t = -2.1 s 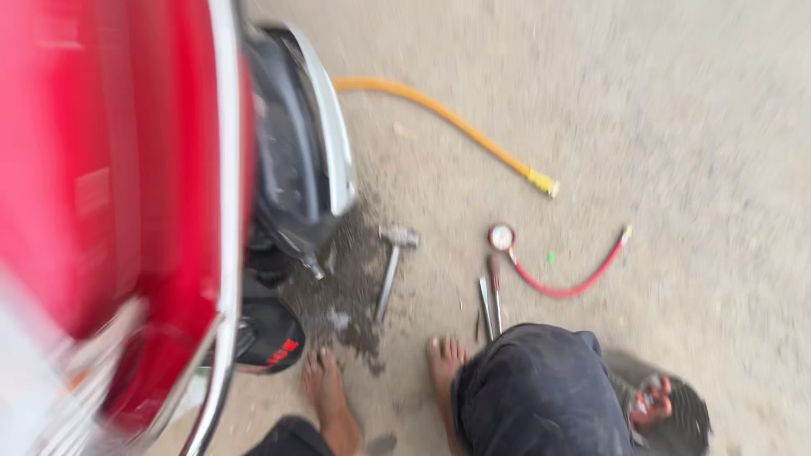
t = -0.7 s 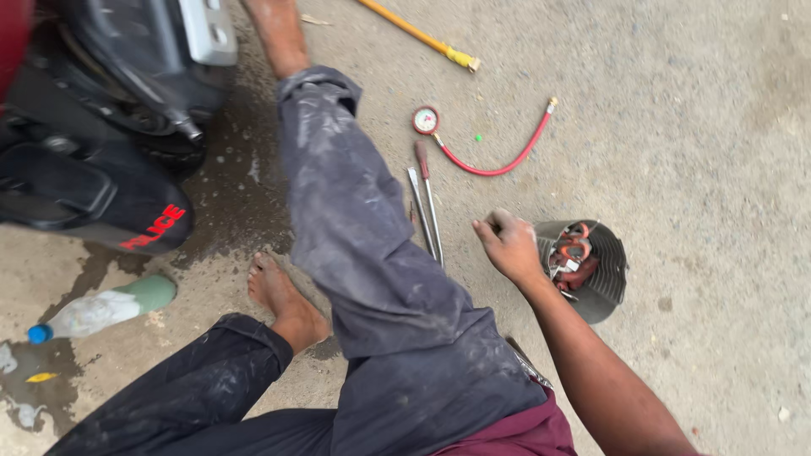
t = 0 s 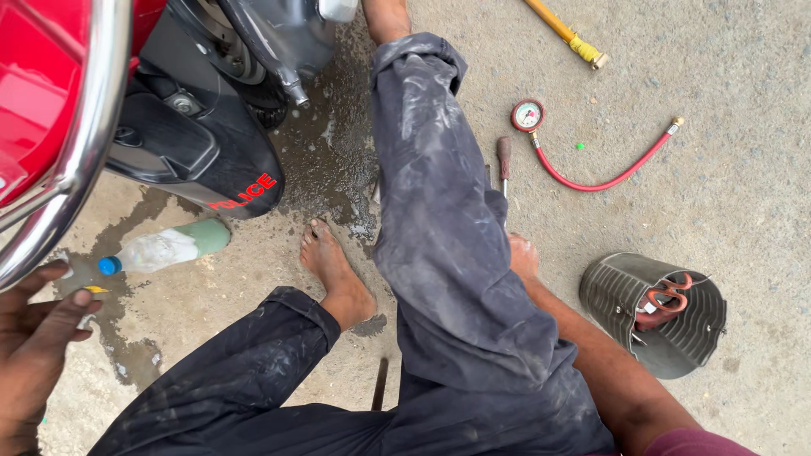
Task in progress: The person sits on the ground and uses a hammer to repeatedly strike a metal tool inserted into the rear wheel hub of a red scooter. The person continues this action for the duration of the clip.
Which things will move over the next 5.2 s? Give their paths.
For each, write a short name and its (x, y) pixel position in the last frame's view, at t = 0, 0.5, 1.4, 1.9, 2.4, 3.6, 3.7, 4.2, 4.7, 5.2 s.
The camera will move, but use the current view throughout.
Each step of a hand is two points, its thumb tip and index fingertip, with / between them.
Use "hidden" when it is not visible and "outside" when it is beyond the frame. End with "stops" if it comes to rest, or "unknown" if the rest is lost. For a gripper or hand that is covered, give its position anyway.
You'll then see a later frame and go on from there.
steel lump hammer: (404, 187) (404, 187) (404, 187) (403, 99) (415, 40) (432, 76) (440, 79) (400, 189) (446, 241) (408, 187)
steel tyre lever rod: (557, 208) (700, 24) (347, 118) (361, 121) (344, 88) (319, 132) (304, 151) (294, 128) (286, 125) (287, 133)
left hand: (86, 298)/(69, 273) (228, 301)/(208, 254) (376, 146)/(372, 132) (386, 100)/(370, 120) (376, 68)/(363, 88) (360, 120)/(347, 135) (351, 138)/(337, 154) (321, 107)/(308, 124) (316, 114)/(309, 129) (307, 114)/(305, 132)
right hand: (488, 249)/(498, 239) (650, 96)/(657, 54) (425, 131)/(441, 133) (390, 152)/(412, 159) (396, 107)/(405, 121) (379, 160)/(392, 175) (383, 168)/(391, 168) (374, 237)/(388, 216) stops

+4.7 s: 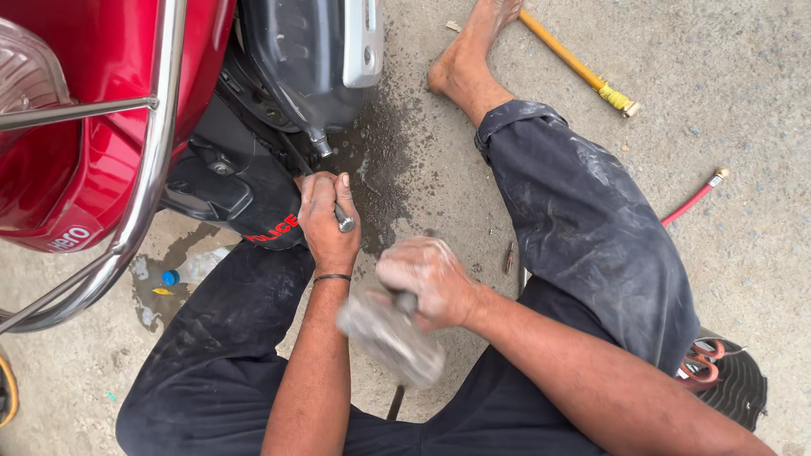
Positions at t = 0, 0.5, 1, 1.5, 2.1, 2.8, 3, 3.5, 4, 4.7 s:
steel lump hammer: (398, 322) (375, 265) (378, 253) (406, 322) (371, 253) (386, 235) (419, 316) (394, 239) (397, 239) (389, 230)
steel tyre lever rod: (316, 181) (316, 187) (309, 187) (320, 188) (331, 188) (332, 191) (331, 182) (323, 175) (325, 179) (333, 183)
left hand: (342, 172)/(336, 183) (334, 172)/(333, 185) (318, 166)/(328, 168) (333, 170)/(339, 184) (355, 168)/(348, 185) (350, 166)/(345, 181) (353, 168)/(348, 181) (356, 167)/(342, 189) (357, 168)/(350, 183) (363, 167)/(351, 183)
right hand: (369, 284)/(398, 272) (378, 278)/(399, 268) (388, 261)/(406, 250) (380, 261)/(401, 262) (383, 251)/(400, 244) (385, 245)/(408, 235) (380, 262)/(411, 259) (397, 265)/(413, 249) (392, 254)/(402, 240) (396, 253)/(412, 239)

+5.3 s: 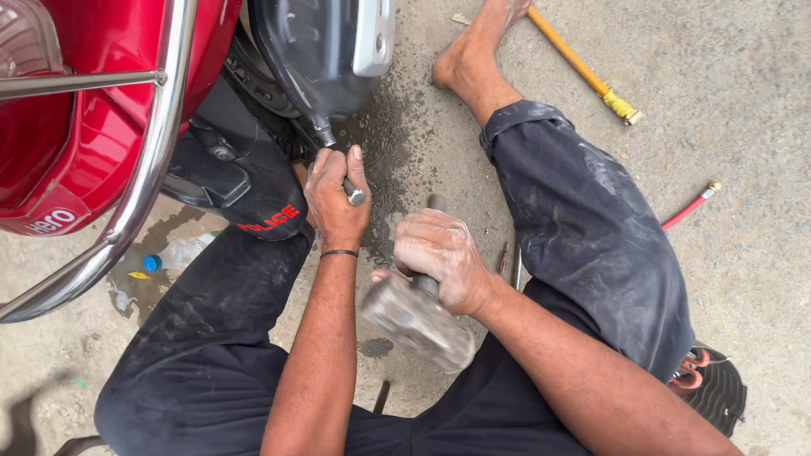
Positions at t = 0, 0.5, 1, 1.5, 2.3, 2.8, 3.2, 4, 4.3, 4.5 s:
steel lump hammer: (422, 301) (390, 224) (388, 209) (396, 205) (386, 205) (389, 216) (391, 250) (403, 239) (423, 291) (383, 219)
left hand: (353, 144)/(343, 168) (356, 144)/(350, 165) (376, 159)/(351, 171) (352, 143)/(343, 166) (369, 153)/(344, 173) (356, 139)/(340, 167) (356, 143)/(344, 166) stops
right hand: (387, 264)/(414, 255) (390, 237)/(407, 229) (389, 230)/(410, 218) (396, 221)/(399, 207) (384, 229)/(405, 220) (385, 237)/(403, 222) (381, 246)/(408, 234) (390, 248)/(410, 234) (380, 247)/(408, 243) (380, 234)/(402, 226)

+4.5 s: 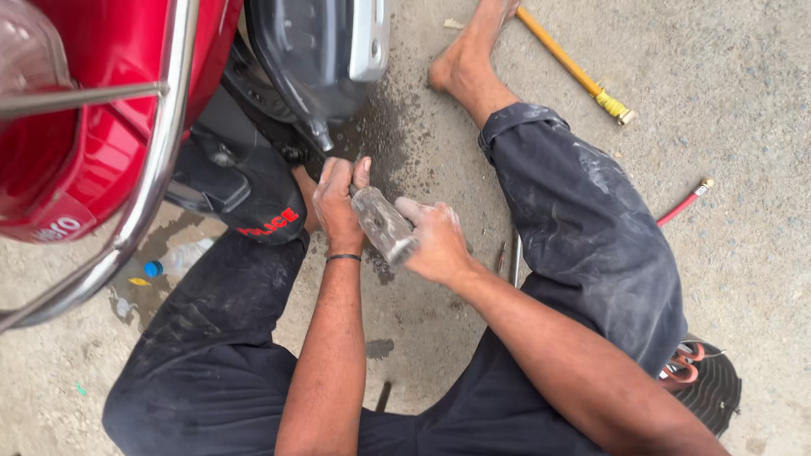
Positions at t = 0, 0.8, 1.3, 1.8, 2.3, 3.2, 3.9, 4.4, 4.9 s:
steel lump hammer: (389, 227) (402, 231) (407, 235) (439, 265) (410, 206) (389, 229) (387, 220) (414, 260) (390, 235)
right hand: (386, 241)/(408, 234) (399, 246)/(415, 235) (391, 238)/(392, 229) (397, 244)/(419, 237) (399, 221)/(408, 206) (383, 241)/(410, 235) (392, 244)/(408, 224) (391, 253)/(403, 245) (383, 242)/(405, 234)

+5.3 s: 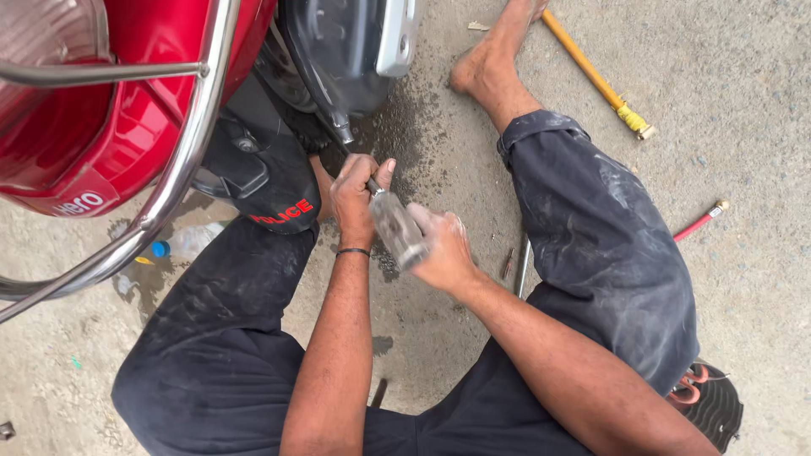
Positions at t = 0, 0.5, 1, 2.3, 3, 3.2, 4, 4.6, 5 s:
steel lump hammer: (403, 233) (417, 237) (416, 210) (410, 238) (440, 278) (409, 226) (440, 221) (455, 219) (446, 225)
steel tyre lever rod: (354, 161) (369, 166) (343, 165) (348, 163) (356, 161) (350, 161) (353, 157) (372, 158) (360, 152)
left hand: (394, 164)/(372, 179) (413, 181)/(385, 184) (385, 151)/(367, 177) (386, 163)/(368, 180) (391, 157)/(371, 176) (391, 158)/(374, 174) (393, 151)/(377, 173) (415, 149)/(391, 168) (395, 139)/(376, 165)
right hand: (396, 242)/(413, 236) (404, 236)/(427, 225) (400, 220)/(413, 205) (405, 247)/(421, 235) (395, 249)/(421, 240) (402, 234)/(419, 222) (421, 227)/(434, 211) (435, 229)/(446, 223) (426, 246)/(450, 225)

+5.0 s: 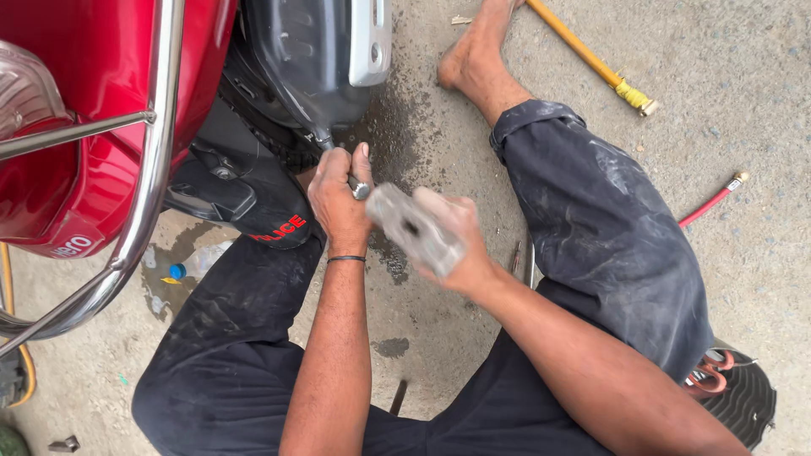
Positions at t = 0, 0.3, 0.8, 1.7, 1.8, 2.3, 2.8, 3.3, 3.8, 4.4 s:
steel lump hammer: (418, 232) (401, 205) (435, 182) (501, 210) (470, 217) (423, 193) (392, 226) (406, 199) (414, 221) (444, 184)
steel tyre lever rod: (332, 163) (334, 169) (325, 189) (346, 142) (349, 145) (331, 141) (319, 162) (325, 166) (327, 146) (334, 176)
left hand: (366, 147)/(350, 174) (372, 160)/(358, 180) (375, 196)/(352, 205) (393, 139)/(369, 159) (394, 131)/(371, 150) (379, 143)/(355, 156) (375, 173)/(355, 178) (370, 167)/(353, 171) (372, 157)/(352, 169) (385, 205)/(372, 197)
right hand: (400, 254)/(421, 232) (402, 219)/(411, 211) (417, 194)/(417, 182) (446, 193)/(448, 213) (423, 206)/(423, 199) (418, 211)/(423, 194) (386, 240)/(412, 239) (393, 223)/(395, 218) (395, 237)/(413, 229) (406, 201)/(424, 219)

